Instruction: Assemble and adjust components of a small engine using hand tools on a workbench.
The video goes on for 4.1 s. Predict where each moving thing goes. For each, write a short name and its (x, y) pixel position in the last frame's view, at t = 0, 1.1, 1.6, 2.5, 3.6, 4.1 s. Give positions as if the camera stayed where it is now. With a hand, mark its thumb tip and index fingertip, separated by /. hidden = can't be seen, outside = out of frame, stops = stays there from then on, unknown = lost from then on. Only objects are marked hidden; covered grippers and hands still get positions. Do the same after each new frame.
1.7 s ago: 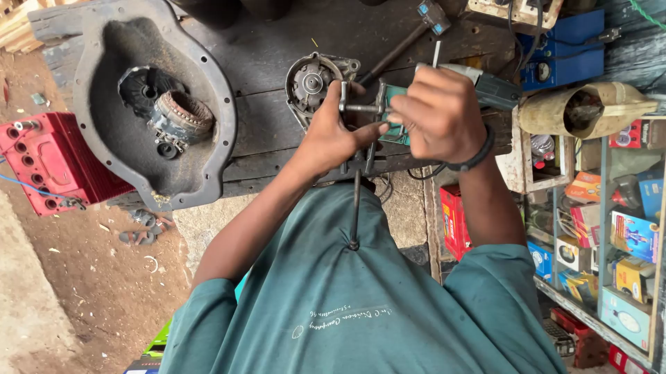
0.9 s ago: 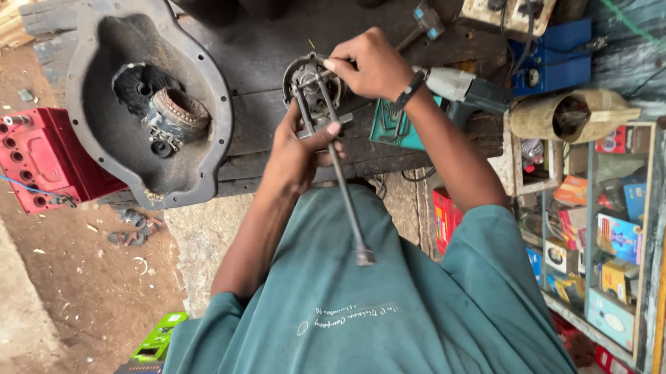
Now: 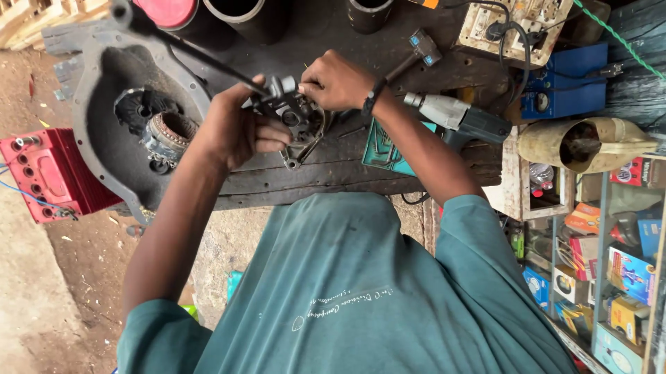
metal bearing puller with long screw: (271, 93) (284, 104) (273, 103) (272, 110) stops
round alternator housing with rotor: (300, 123) (300, 123) (300, 123) (300, 123) (286, 124) (284, 129)
small L-shaped hex key: (307, 66) (318, 75) (309, 68) hidden hidden (349, 88)
left hand: (255, 77)/(282, 104) (262, 85)/(260, 117) (246, 90)/(261, 112) (242, 90)/(256, 116) (251, 84)/(250, 109) (251, 85)/(250, 117)
right hand: (300, 87)/(308, 91) (293, 126)/(287, 97) (299, 107)/(291, 96) (300, 104)/(300, 90) (307, 101)/(307, 95) (311, 103)/(307, 95)

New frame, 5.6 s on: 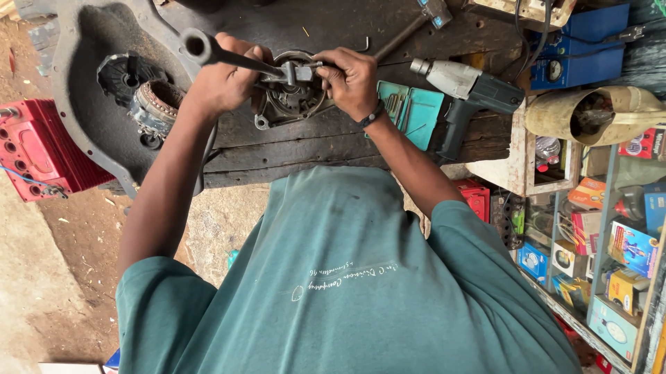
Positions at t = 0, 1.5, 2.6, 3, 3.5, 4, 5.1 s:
left hand: (259, 61)/(261, 63) (255, 49)/(259, 60) (261, 43)/(246, 70) (256, 48)/(247, 68) (259, 41)/(247, 71) stops
right hand: (318, 62)/(314, 59) (313, 55)/(317, 62) (307, 69)/(318, 65) (308, 77)/(316, 64) (304, 70)/(316, 69) (312, 50)/(322, 78) (305, 68)/(318, 66)

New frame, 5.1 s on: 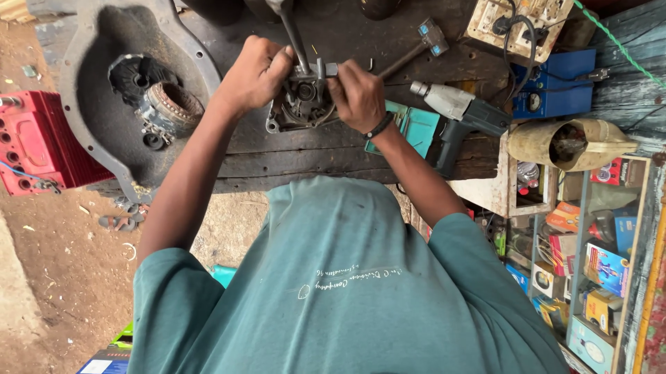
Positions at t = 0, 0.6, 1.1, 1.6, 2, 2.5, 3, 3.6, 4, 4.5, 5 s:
metal bearing puller with long screw: (308, 72) (317, 53) (319, 53) (317, 63) (313, 67) (311, 76) (315, 79) (315, 83) (315, 83) (310, 83) (310, 81)
left hand: (291, 48)/(277, 76) (302, 39)/(288, 55) (305, 46)/(292, 59) (303, 53)/(291, 65) (299, 56)/(286, 68) (296, 67)/(285, 77) (297, 70)/(287, 77) (300, 71)/(289, 77) (300, 69)/(289, 78) (296, 63)/(287, 74) (295, 63)/(285, 75)
right hand: (327, 77)/(335, 78) (335, 56)/(337, 76) (339, 57)/(343, 79) (337, 50)/(349, 65) (334, 63)/(335, 80) (339, 60)/(338, 61) (335, 62)/(346, 80) (332, 90)/(336, 76) (336, 82)/(337, 74) (335, 78)/(331, 75) (331, 84)/(338, 85)

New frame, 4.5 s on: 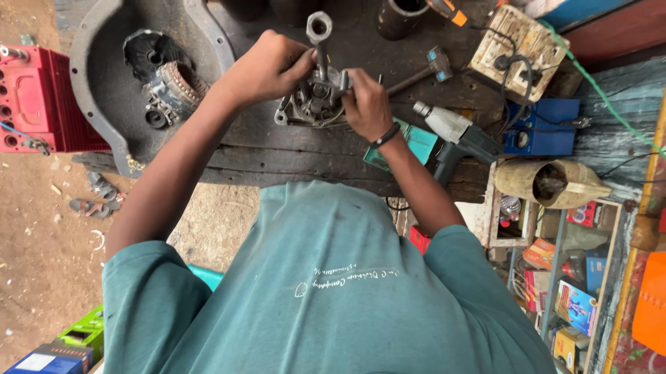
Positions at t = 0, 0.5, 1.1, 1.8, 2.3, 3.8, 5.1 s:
round alternator housing with rotor: (318, 99) (318, 99) (318, 99) (318, 99) (318, 99) (316, 101) (334, 85)
left hand: (317, 54)/(305, 65) (317, 54)/(303, 65) (313, 49)/(301, 62) (314, 53)/(304, 66) (314, 61)/(304, 70) (313, 58)/(312, 66) (313, 54)/(318, 71)
right hand: (349, 78)/(345, 75) (343, 83)/(349, 87) (344, 67)/(339, 81) (345, 70)/(341, 88) (341, 72)/(344, 95) (333, 89)/(340, 70) (376, 141)/(374, 129)

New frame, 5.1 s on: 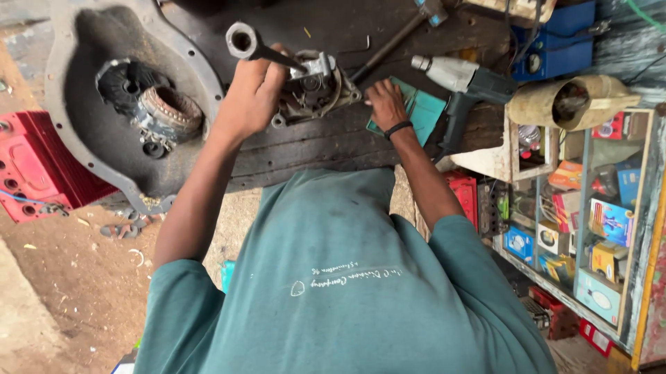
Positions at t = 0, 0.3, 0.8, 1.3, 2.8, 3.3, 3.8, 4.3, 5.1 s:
thin dark metal rod tool: hidden (382, 87) (349, 81) (334, 86) hidden (336, 88) (331, 95) stops
left hand: (280, 57)/(291, 70) (277, 49)/(292, 53) (282, 48)/(293, 63) (277, 51)/(287, 65) (282, 58)/(284, 75) (288, 72)/(285, 72) (283, 63)/(278, 85) (288, 59)/(288, 80) (294, 61)/(294, 83)
right hand: (376, 108)/(370, 96) (402, 90)/(397, 85) (373, 77)/(360, 72) (354, 78)/(346, 74) (333, 77)/(340, 83) (337, 87)/(343, 78) (338, 79)/(343, 108) (341, 90)/(342, 107) (338, 98)/(344, 90)

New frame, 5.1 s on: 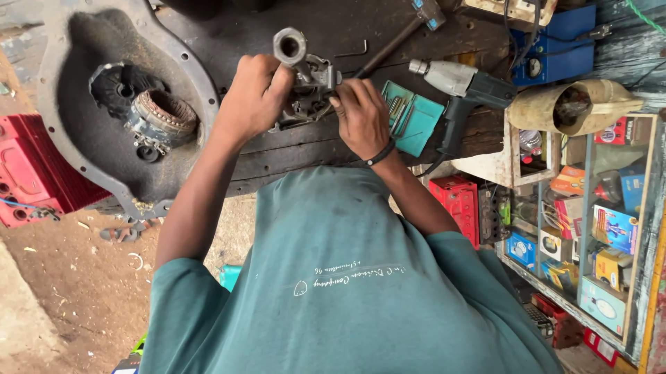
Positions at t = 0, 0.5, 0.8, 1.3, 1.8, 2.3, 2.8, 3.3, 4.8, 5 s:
left hand: (289, 62)/(290, 85) (297, 54)/(290, 85) (296, 58)/(292, 90) (294, 52)/(287, 83) (290, 51)/(284, 79) (298, 54)/(291, 73) (303, 58)/(294, 70) stops
right hand: (333, 99)/(340, 91) (334, 92)/(341, 95) (341, 84)/(345, 90) (338, 86)/(342, 86) (334, 86)/(334, 106) (333, 89)/(336, 108) (332, 101)/(337, 91) (342, 87)/(348, 95) (335, 105)/(339, 101) (334, 96)/(337, 108)

